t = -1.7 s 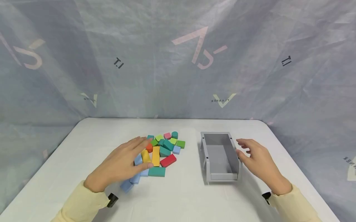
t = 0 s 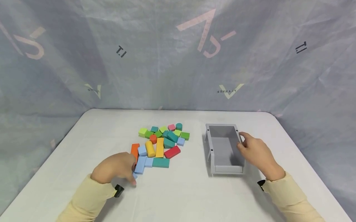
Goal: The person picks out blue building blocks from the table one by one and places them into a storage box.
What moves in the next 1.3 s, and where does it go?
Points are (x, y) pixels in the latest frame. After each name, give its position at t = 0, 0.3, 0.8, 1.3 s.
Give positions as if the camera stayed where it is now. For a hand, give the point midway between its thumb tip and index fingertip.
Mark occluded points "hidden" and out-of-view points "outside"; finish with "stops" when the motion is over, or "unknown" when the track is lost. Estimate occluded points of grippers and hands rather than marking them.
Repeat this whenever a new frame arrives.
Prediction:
small flat light blue block: (132, 176) (135, 172) (138, 166) (142, 159)
left hand: (133, 179) (134, 178) (133, 178) (145, 165)

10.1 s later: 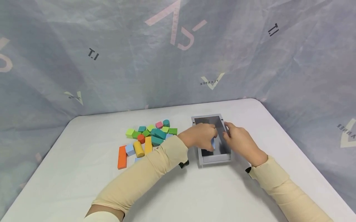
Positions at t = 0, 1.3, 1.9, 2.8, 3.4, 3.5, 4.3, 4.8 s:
left hand: (214, 144) (210, 147) (211, 147) (172, 137) (136, 150) stops

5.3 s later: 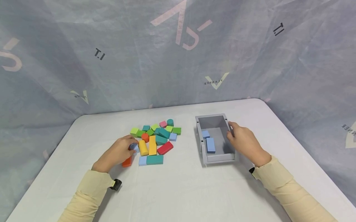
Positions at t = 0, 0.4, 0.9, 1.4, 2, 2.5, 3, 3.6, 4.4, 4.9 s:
light blue cube: (135, 148) (135, 148) (135, 146) (141, 138) (163, 127) (190, 124) (214, 124) (223, 133) (220, 137) (219, 137)
left hand: (137, 149) (137, 149) (138, 147) (144, 139) (167, 129) (193, 125) (217, 127) (222, 133) stops

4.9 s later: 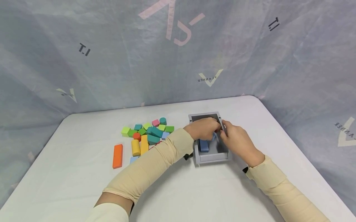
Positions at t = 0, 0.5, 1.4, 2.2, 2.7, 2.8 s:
left hand: (214, 133) (211, 128) (181, 128) (167, 137) stops

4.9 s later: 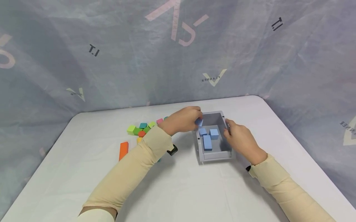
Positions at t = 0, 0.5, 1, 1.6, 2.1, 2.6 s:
small square light blue block: (199, 122) (213, 123) hidden hidden hidden (214, 131)
left hand: (200, 124) (212, 124) unknown

